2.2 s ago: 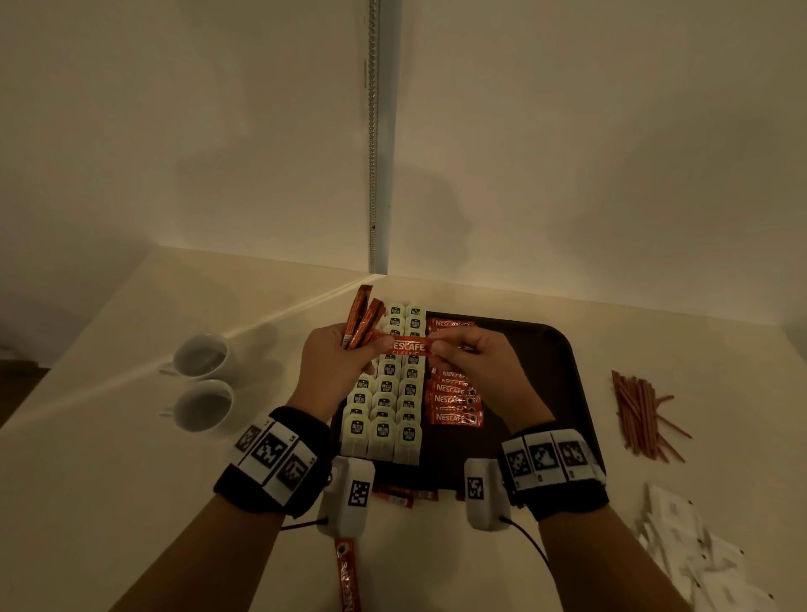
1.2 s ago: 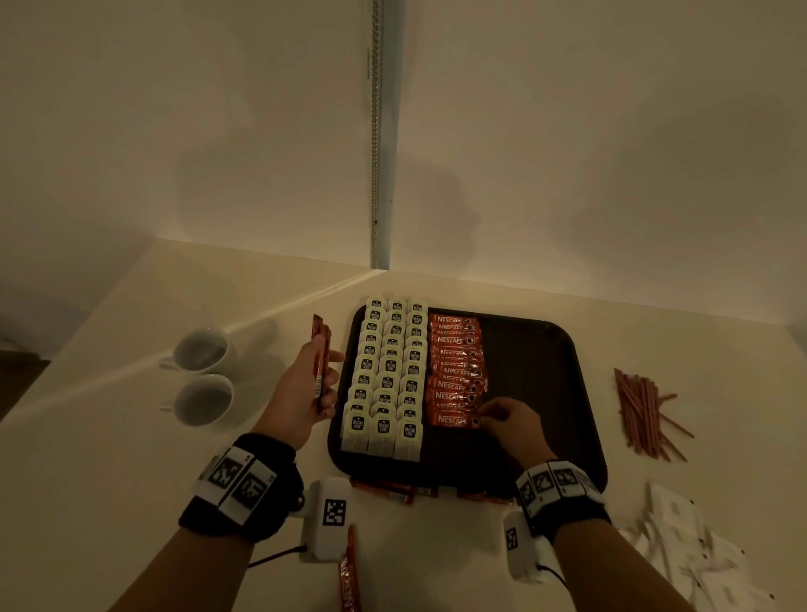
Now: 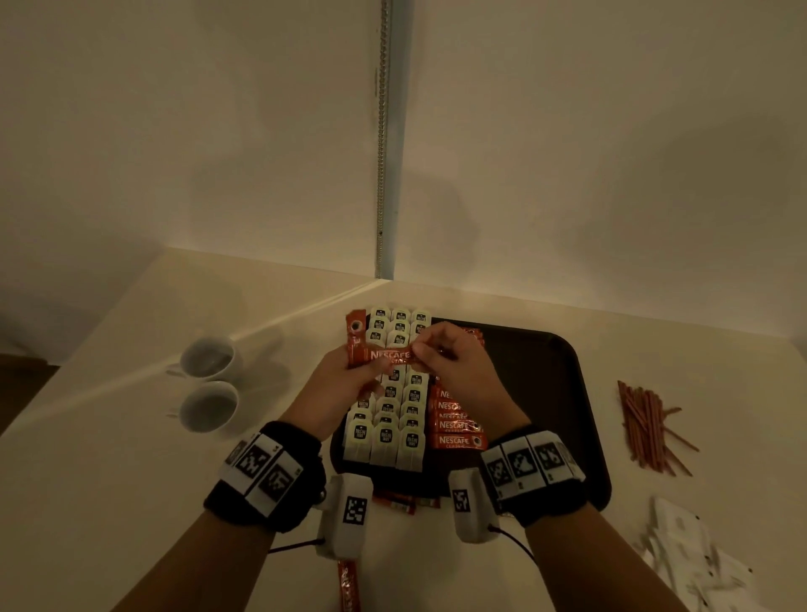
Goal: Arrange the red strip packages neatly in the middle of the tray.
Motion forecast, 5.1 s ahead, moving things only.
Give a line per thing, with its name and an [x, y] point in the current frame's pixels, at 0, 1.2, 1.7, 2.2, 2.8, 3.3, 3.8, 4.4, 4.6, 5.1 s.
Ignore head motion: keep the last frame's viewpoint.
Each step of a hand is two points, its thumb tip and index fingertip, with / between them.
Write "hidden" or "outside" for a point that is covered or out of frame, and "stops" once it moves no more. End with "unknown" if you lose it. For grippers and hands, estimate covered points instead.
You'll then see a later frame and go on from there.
red Nescafe sachet: [390, 356] [411, 354] [460, 440] [456, 439] [457, 445] [455, 445] [454, 449] [446, 453] stops
red Nescafe sachet: [356, 336] [347, 334] [327, 358] [334, 364] [338, 366] [334, 365] [334, 364] [329, 358] stops
left hand: [389, 360]/[393, 354] [381, 338]/[391, 344] [324, 355]/[338, 357] [332, 363]/[344, 364] [335, 363]/[348, 365] [332, 363]/[345, 366] [348, 364]/[349, 369] [341, 368]/[344, 375] stops
right hand: [417, 349]/[415, 345] [444, 336]/[438, 334] [497, 427]/[491, 421] [485, 443]/[483, 437] [489, 448]/[489, 445] [482, 446]/[485, 441] [462, 441]/[466, 416] [451, 447]/[443, 419] stops

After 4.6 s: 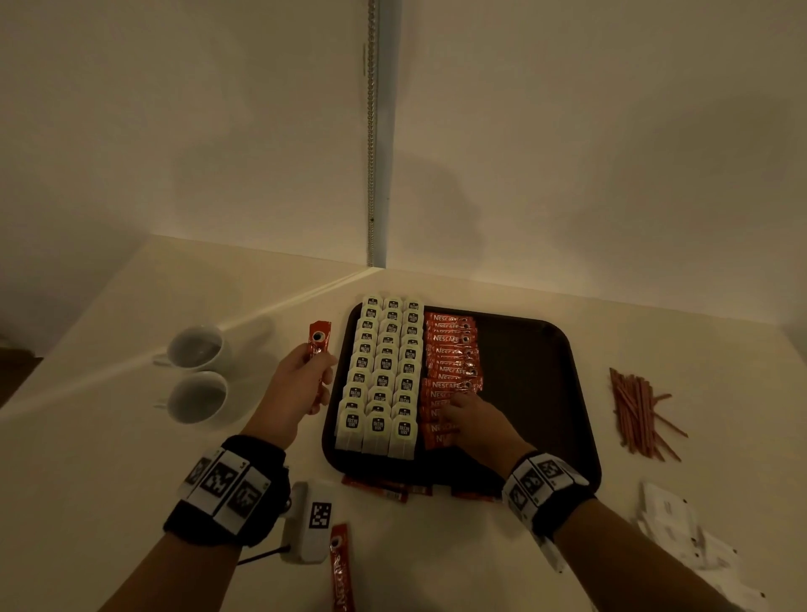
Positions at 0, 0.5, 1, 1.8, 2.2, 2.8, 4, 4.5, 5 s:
red Nescafe sachet: [436, 440] [437, 438] [436, 427] [454, 431] stops
red Nescafe sachet: [318, 346] [317, 347] [318, 346] [454, 467] [453, 469] [454, 468] [412, 368] [409, 349] [406, 359]
left hand: [331, 358]/[333, 364] [329, 359]/[332, 365] [330, 361]/[331, 367] [440, 451]/[440, 444] [437, 452]/[439, 440] [442, 451]/[439, 439] [430, 406]/[423, 375] [404, 343]/[408, 332] [394, 356]/[399, 338]
right hand: [443, 434]/[434, 407] [441, 431]/[433, 410] [438, 424]/[435, 401] [468, 374]/[463, 368] [455, 380]/[451, 374] [464, 387]/[460, 382] [430, 359]/[420, 340] [421, 364]/[410, 346] [437, 364]/[422, 351]

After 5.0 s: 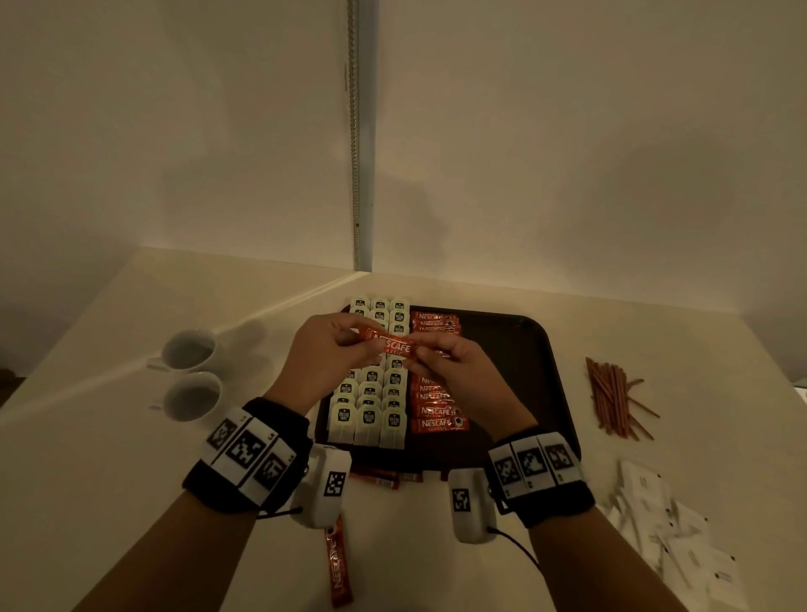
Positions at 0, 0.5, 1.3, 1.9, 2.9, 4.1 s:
red Nescafe sachet: [392, 344] [439, 424] [436, 427] [435, 430] stops
red Nescafe sachet: [338, 562] [338, 562] [338, 562] [338, 562] [349, 558] [348, 484]
red Nescafe sachet: [469, 480] [469, 480] [469, 480] [469, 480] [460, 480] [388, 498]
red Nescafe sachet: [372, 478] [372, 478] [372, 478] [372, 478] [372, 478] [364, 496]
red Nescafe sachet: [401, 476] [401, 476] [401, 476] [401, 476] [401, 476] [372, 499]
left hand: [381, 344]/[385, 327] [288, 428]/[297, 420] [219, 490]/[234, 483] [233, 488]/[248, 482] [356, 546]/[364, 527] [348, 490]/[350, 484]
right hand: [421, 350]/[407, 338] [475, 424]/[466, 421] [463, 424]/[464, 417] [444, 433]/[446, 397] [465, 504]/[461, 468] [396, 503]/[393, 483]

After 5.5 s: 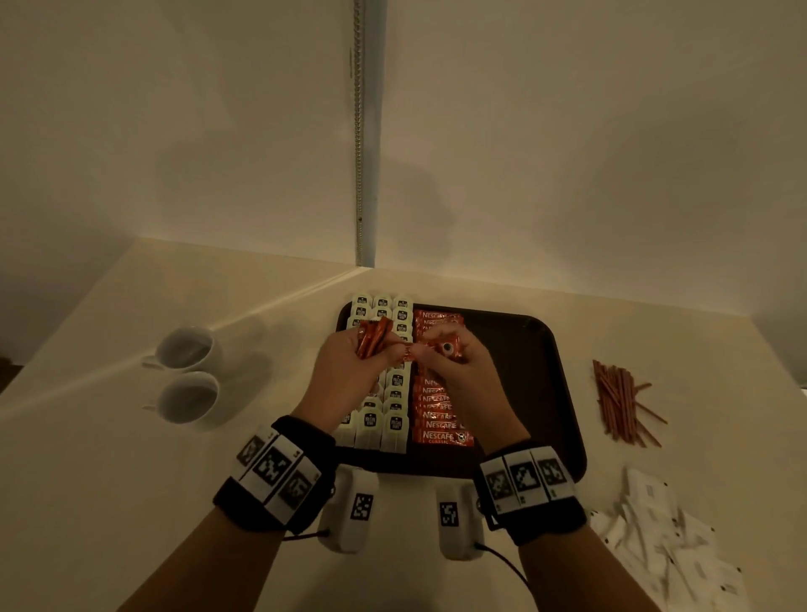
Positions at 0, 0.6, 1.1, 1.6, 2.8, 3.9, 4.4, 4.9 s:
red Nescafe sachet: [368, 338] [347, 333] [355, 347] [317, 405] [362, 359] [350, 359] [345, 358] [324, 358]
red Nescafe sachet: [435, 348] [409, 346] [418, 361] [444, 442] [444, 453] [444, 453] [444, 453] hidden
red Nescafe sachet: [380, 336] [360, 329] [369, 344] [332, 425] [387, 382] [398, 370] [397, 374] [442, 444]
red Nescafe sachet: [375, 337] [354, 332] [363, 344] [319, 410] hidden hidden hidden hidden
left hand: [401, 343]/[401, 339] [383, 333]/[382, 337] [389, 351]/[384, 360] [329, 371]/[332, 378] [390, 361]/[392, 371] [392, 374]/[394, 359] [380, 364]/[385, 363] [343, 354]/[340, 358]
right hand: [418, 346]/[421, 340] [458, 336]/[448, 336] [452, 361]/[446, 350] [474, 440]/[467, 432] [414, 374]/[405, 365] [408, 378]/[403, 354] [429, 375]/[427, 367] [478, 435]/[467, 430]

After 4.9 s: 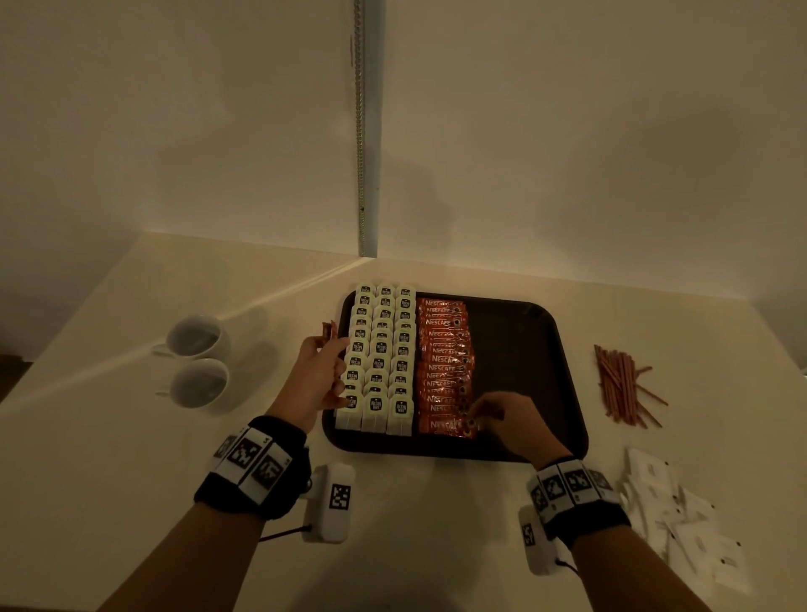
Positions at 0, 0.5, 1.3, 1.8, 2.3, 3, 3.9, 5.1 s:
red Nescafe sachet: [329, 341] [337, 356] [361, 322] [369, 321] [357, 327] [370, 333] [358, 338] [400, 353]
red Nescafe sachet: hidden hidden [400, 358] [402, 350] [415, 355] [416, 350] [444, 410] hidden
left hand: [347, 337]/[344, 342] [337, 352]/[344, 355] [375, 331]/[389, 347] [387, 347]/[395, 320] [405, 351]/[396, 346] [411, 365]/[397, 355] [349, 327]/[365, 362] [381, 368]/[380, 358]
right hand: [480, 417]/[470, 412] [470, 431]/[468, 423] [423, 355]/[418, 348] [409, 364]/[415, 352] [410, 334]/[412, 318] [415, 344]/[413, 332] [473, 408]/[465, 402] [458, 379]/[455, 378]

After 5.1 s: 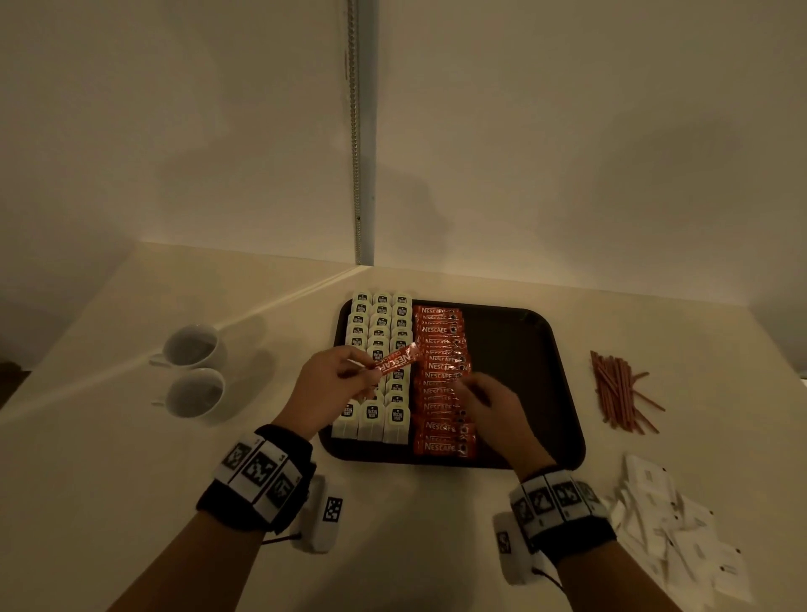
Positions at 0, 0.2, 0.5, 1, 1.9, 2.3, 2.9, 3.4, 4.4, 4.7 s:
red Nescafe sachet: [396, 361] [398, 359] [399, 354] [420, 330] [477, 392] [507, 412] [476, 448] [451, 446] [441, 445] [441, 445]
left hand: [377, 375]/[376, 366] [398, 365]/[399, 351] [400, 342]/[399, 334] [420, 363]/[417, 345] [439, 411]/[444, 394] [450, 443]/[453, 424] [445, 442]/[445, 423] [429, 460]/[436, 436] [442, 441]/[437, 391] [411, 408]/[399, 368]
right hand: [454, 386]/[451, 385] [413, 356]/[408, 338] [401, 363]/[407, 357] [410, 332]/[411, 297] [504, 395]/[498, 390] [534, 421]/[529, 416] [499, 446]/[492, 442] [475, 444]/[470, 437] [458, 418]/[465, 383] [443, 391]/[457, 362]

